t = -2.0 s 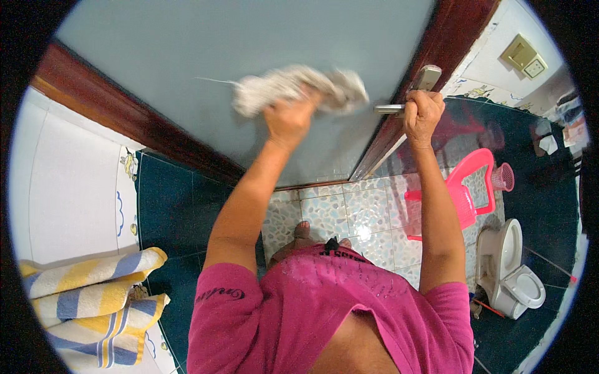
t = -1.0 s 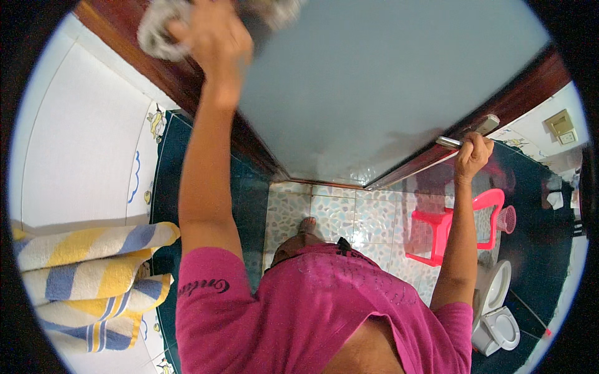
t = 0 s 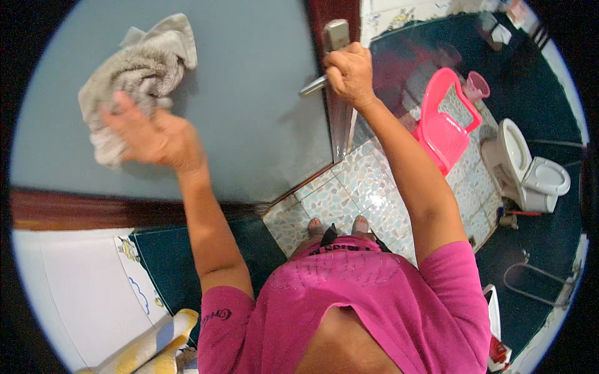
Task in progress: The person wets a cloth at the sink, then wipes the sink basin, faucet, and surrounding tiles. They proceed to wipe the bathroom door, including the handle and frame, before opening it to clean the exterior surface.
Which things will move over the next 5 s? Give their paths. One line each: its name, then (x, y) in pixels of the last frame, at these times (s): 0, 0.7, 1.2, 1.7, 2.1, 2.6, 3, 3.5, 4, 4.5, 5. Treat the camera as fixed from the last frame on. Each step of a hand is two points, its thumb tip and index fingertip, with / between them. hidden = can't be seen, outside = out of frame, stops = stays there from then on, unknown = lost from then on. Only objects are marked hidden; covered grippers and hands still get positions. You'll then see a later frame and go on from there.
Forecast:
off-white cleaning cloth: (139, 79) (281, 162) (319, 123) (315, 139) (279, 186) (194, 37) (265, 77) (288, 95) (291, 98) (311, 120) (335, 166)
wood-framed frosted glass door: (201, 112) (196, 91) (194, 82) (198, 83) (189, 78) (197, 90) (187, 95) (197, 90) (194, 92) (182, 91) (195, 87)
left hand: (151, 111)/(135, 91) (286, 176)/(285, 173) (331, 137)/(338, 129) (313, 156)/(310, 153) (256, 184)/(259, 175) (223, 59)/(198, 38) (298, 74)/(283, 54) (314, 92)/(302, 82) (317, 94)/(308, 85) (332, 126)/(327, 118) (324, 156)/(329, 154)
right hand: (329, 67)/(330, 65) (325, 69)/(328, 68) (328, 68)/(323, 66) (321, 70)/(318, 70) (323, 70)/(317, 68) (328, 68)/(324, 65) (338, 73)/(333, 70) (341, 74)/(335, 70) (343, 74)/(338, 70) (340, 76)/(333, 72) (341, 74)/(334, 66)

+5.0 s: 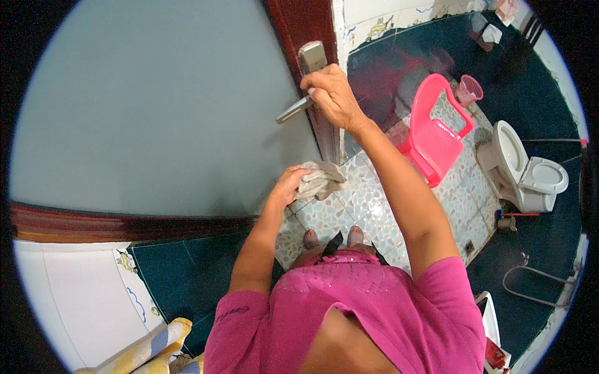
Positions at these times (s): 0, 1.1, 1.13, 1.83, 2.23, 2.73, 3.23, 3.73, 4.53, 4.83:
off-white cleaning cloth: (318, 180) (351, 100) (344, 93) (315, 98) (322, 121) (316, 104) (310, 109) (314, 137) (284, 119) (285, 119)
wood-framed frosted glass door: (173, 117) (145, 109) (144, 111) (161, 102) (165, 103) (168, 106) (165, 106) (163, 107) (143, 93) (139, 90)
left hand: (307, 171)/(312, 169) (262, 107)/(262, 108) (264, 105)/(264, 106) (290, 102)/(287, 116) (293, 104)/(288, 119) (286, 102)/(300, 120) (273, 103)/(288, 96) (258, 106)/(272, 99) (251, 108)/(253, 97) (256, 104)/(257, 94)
right hand: (310, 93)/(304, 85) (379, 89)/(371, 72) (374, 81)/(371, 64) (323, 83)/(330, 89) (341, 89)/(331, 86) (310, 86)/(319, 80) (313, 90)/(322, 84) (348, 122)/(321, 109) (287, 100)/(298, 94) (286, 105)/(296, 101)

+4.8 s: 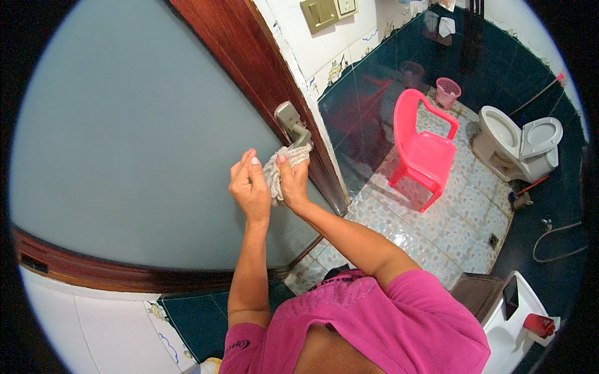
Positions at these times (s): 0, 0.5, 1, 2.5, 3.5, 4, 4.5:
off-white cleaning cloth: (281, 168) (344, 169) (331, 37) (405, 211) (490, 323) (473, 332) (476, 337)
wood-framed frosted glass door: (154, 159) (149, 154) (135, 148) (359, 209) stops
left hand: (253, 159)/(252, 152) (291, 140)/(290, 147) (290, 145)/(284, 154) (304, 282)/(300, 287) (359, 236)/(355, 240) (383, 258)/(381, 265) (344, 263)/(348, 271)
right hand: (278, 156)/(287, 152) (342, 155)/(349, 151) (321, 49)/(332, 33) (402, 195)/(401, 196) (504, 331)/(500, 328) (481, 319)/(489, 324) outside

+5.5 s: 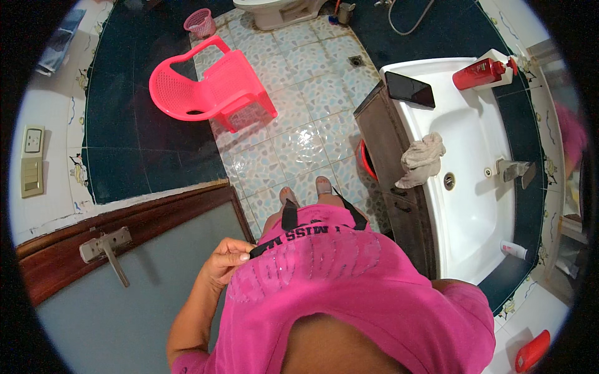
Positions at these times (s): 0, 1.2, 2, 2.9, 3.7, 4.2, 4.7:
wood-framed frosted glass door: (136, 304) (136, 304) (136, 304) (137, 319) (145, 328) (146, 331) (184, 347)
left hand: (245, 258)/(260, 253) (242, 272)/(252, 268) (236, 227)/(233, 234) (120, 259)/(110, 263) (113, 256)/(124, 270) (122, 263)/(137, 273) (199, 295)/(197, 298)
right hand: (401, 290)/(402, 287) (409, 274)/(409, 270) (331, 193)/(333, 192) (333, 183)/(329, 177) (297, 122)/(304, 122) (253, 115)/(256, 114) (249, 98)/(249, 96)

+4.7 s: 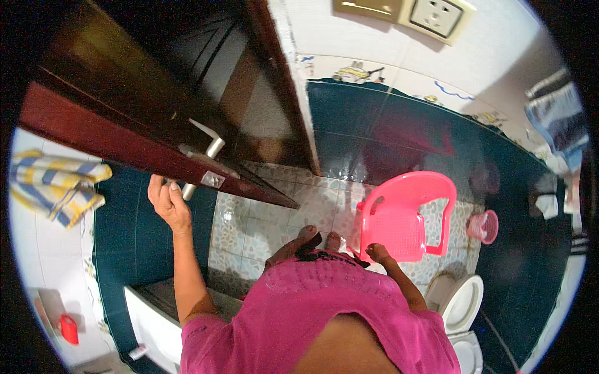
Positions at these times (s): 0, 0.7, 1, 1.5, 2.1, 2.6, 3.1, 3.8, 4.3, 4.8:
wood-framed frosted glass door: (150, 122) (117, 189) (115, 186) (117, 190) (107, 198) (115, 198) stops
left hand: (172, 186)/(172, 179) (130, 281)/(132, 268) (133, 277)/(138, 264) (114, 268)/(121, 263) (133, 263)/(134, 262) (253, 252)/(251, 244) (262, 269)/(260, 260) (198, 344)/(206, 354) (209, 340)/(217, 342) (207, 349)/(210, 351)
right hand: (364, 251)/(367, 250) (360, 231)/(363, 231) (361, 231)/(362, 230) (355, 241)/(359, 240) (336, 228)/(339, 228) (325, 214)/(331, 211) (262, 218)/(257, 216) outside outside outside

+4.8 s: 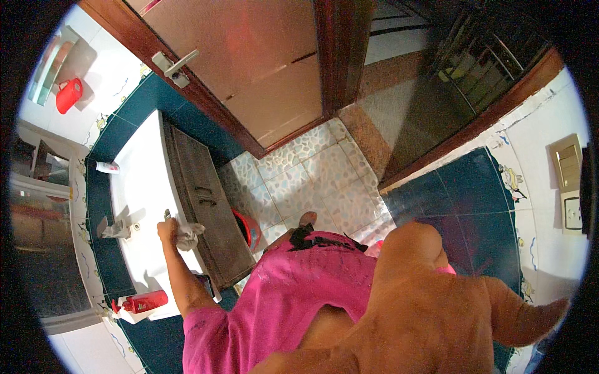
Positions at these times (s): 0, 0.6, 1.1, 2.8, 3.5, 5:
off-white cleaning cloth: (186, 235) (254, 147) (327, 119) hidden hidden outside
wood-framed frosted glass door: (253, 61) (253, 61) (253, 61) outside hidden outside
left hand: (171, 219)/(170, 222) (235, 153)/(246, 126) (216, 93)/(221, 90) (140, 60)/(148, 57) (142, 56)/(152, 56) (133, 62)/(144, 61)
right hand: outside (338, 155)/(330, 158) (331, 102)/(315, 103) unknown

